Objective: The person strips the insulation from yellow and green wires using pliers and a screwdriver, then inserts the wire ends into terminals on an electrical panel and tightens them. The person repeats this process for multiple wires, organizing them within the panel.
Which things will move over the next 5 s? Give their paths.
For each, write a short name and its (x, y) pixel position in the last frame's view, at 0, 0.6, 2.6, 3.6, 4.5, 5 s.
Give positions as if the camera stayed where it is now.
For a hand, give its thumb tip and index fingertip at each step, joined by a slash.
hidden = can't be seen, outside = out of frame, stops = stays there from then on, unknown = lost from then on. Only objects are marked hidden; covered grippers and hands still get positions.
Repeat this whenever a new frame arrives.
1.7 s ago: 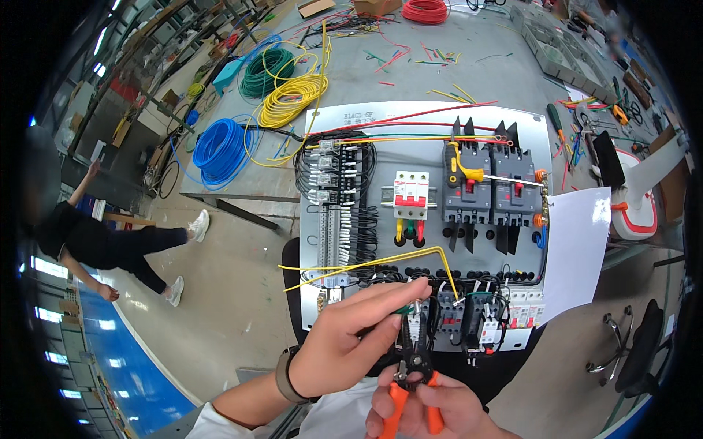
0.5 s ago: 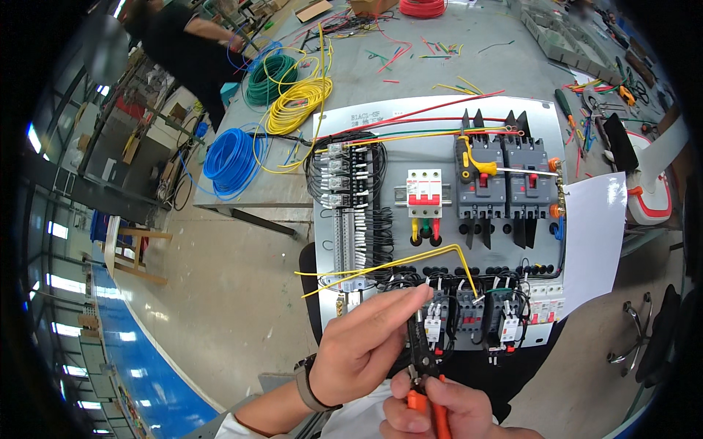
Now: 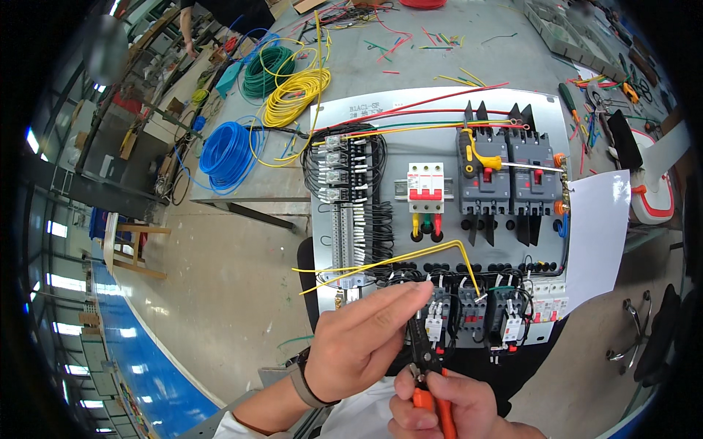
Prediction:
orange-handled wire stripping pliers: (425, 365) (558, 304) (549, 260) stops
pair of green wires with metal terminals: (304, 350) (390, 293) (413, 209) (416, 209) (362, 231) (433, 260)
left hand: (383, 322)/(423, 287) (388, 306)/(412, 265) (398, 213)/(434, 222) (409, 228)/(438, 227) (316, 114)/(368, 100) (410, 292)/(431, 258)
right hand: (438, 370)/(398, 389) (575, 311)/(527, 291) (401, 353)/(399, 336) (418, 346)/(403, 343) (384, 381)/(386, 391) (502, 266)/(491, 220)

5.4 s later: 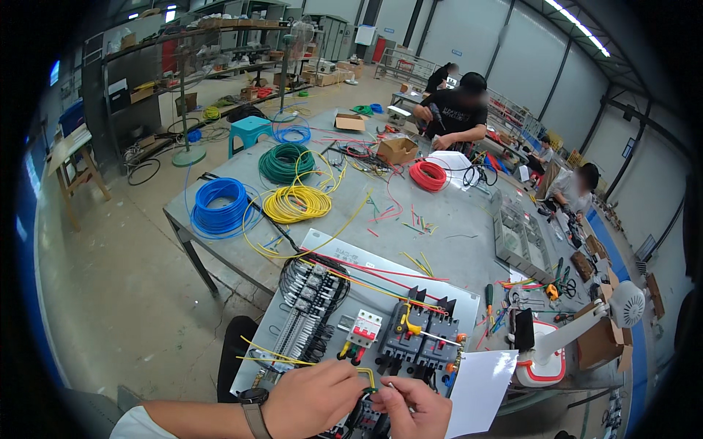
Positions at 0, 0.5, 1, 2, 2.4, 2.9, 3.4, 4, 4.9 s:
pair of green wires with metal terminals: (368, 392) (362, 391) (380, 389) (360, 402) (360, 405) (358, 407) (331, 424) (342, 426) (346, 436)
left hand: (362, 400)/(368, 385) (368, 396)/(364, 386) (364, 400)/(365, 390) (356, 394)/(360, 395) (355, 403)/(360, 403) (355, 400)/(358, 405) (364, 399)/(365, 392) (372, 410)/(381, 412) (369, 416)/(379, 410)
right hand: (386, 389)/(386, 379) (392, 392)/(395, 368) (394, 391)/(399, 370) (374, 406)/(374, 389) (374, 410)/(383, 399) (377, 407)/(385, 399) (383, 398)/(390, 388) (386, 407)/(393, 395) (384, 410)/(392, 398)

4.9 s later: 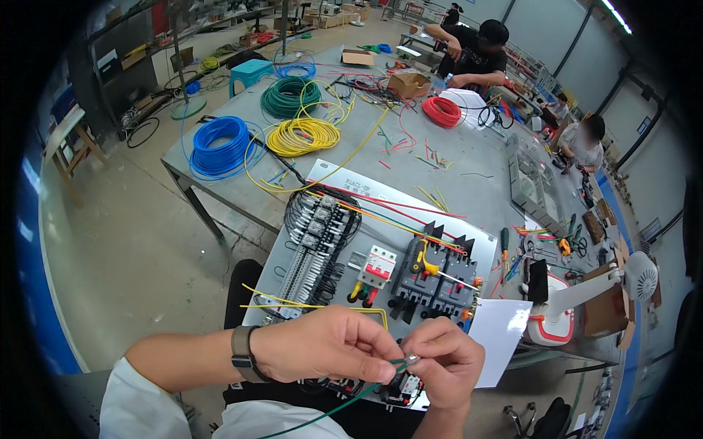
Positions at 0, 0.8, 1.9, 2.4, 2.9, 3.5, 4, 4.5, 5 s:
pair of green wires with metal terminals: (360, 396) (384, 372) (364, 320) (400, 325) (396, 326) (396, 330) (409, 320) (423, 335) (412, 246)
left hand: (387, 373)/(397, 365) (384, 368)/(397, 363) (380, 326)/(387, 315) (392, 332)/(403, 317) (385, 331)/(402, 316) (392, 336)/(404, 320) (408, 330)/(414, 316) (403, 350)/(416, 328) (417, 248)/(421, 255)
right hand: (403, 365)/(413, 351) (404, 359)/(413, 348) (421, 344)/(433, 331) (410, 337)/(420, 328) (409, 332)/(414, 325) (401, 331)/(407, 314) (425, 320)/(430, 315) (433, 338)/(440, 328) (387, 332)/(378, 302)

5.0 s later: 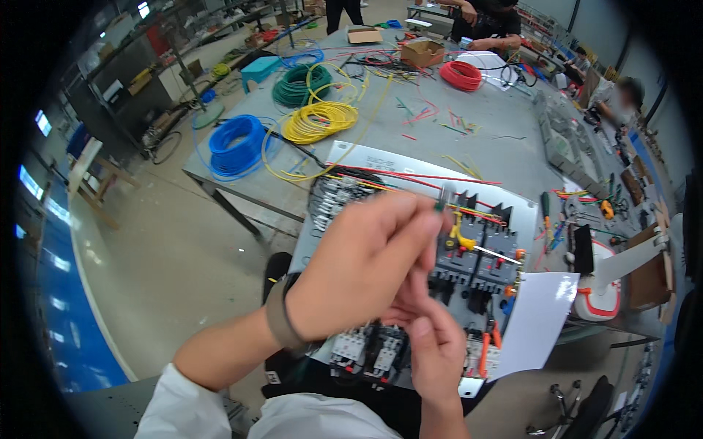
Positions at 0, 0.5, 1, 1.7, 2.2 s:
pair of green wires with metal terminals: (435, 219) (391, 269) (389, 284) (394, 284) (419, 302)
left hand: (436, 222)/(444, 229) (415, 129)/(424, 122) (392, 152)/(405, 151) (379, 194)/(389, 202) (405, 275)/(421, 273)
right hand: (415, 321)/(406, 287) (388, 309)/(380, 290) (390, 338)/(378, 323) (403, 358)/(393, 353) (426, 356)/(430, 331)

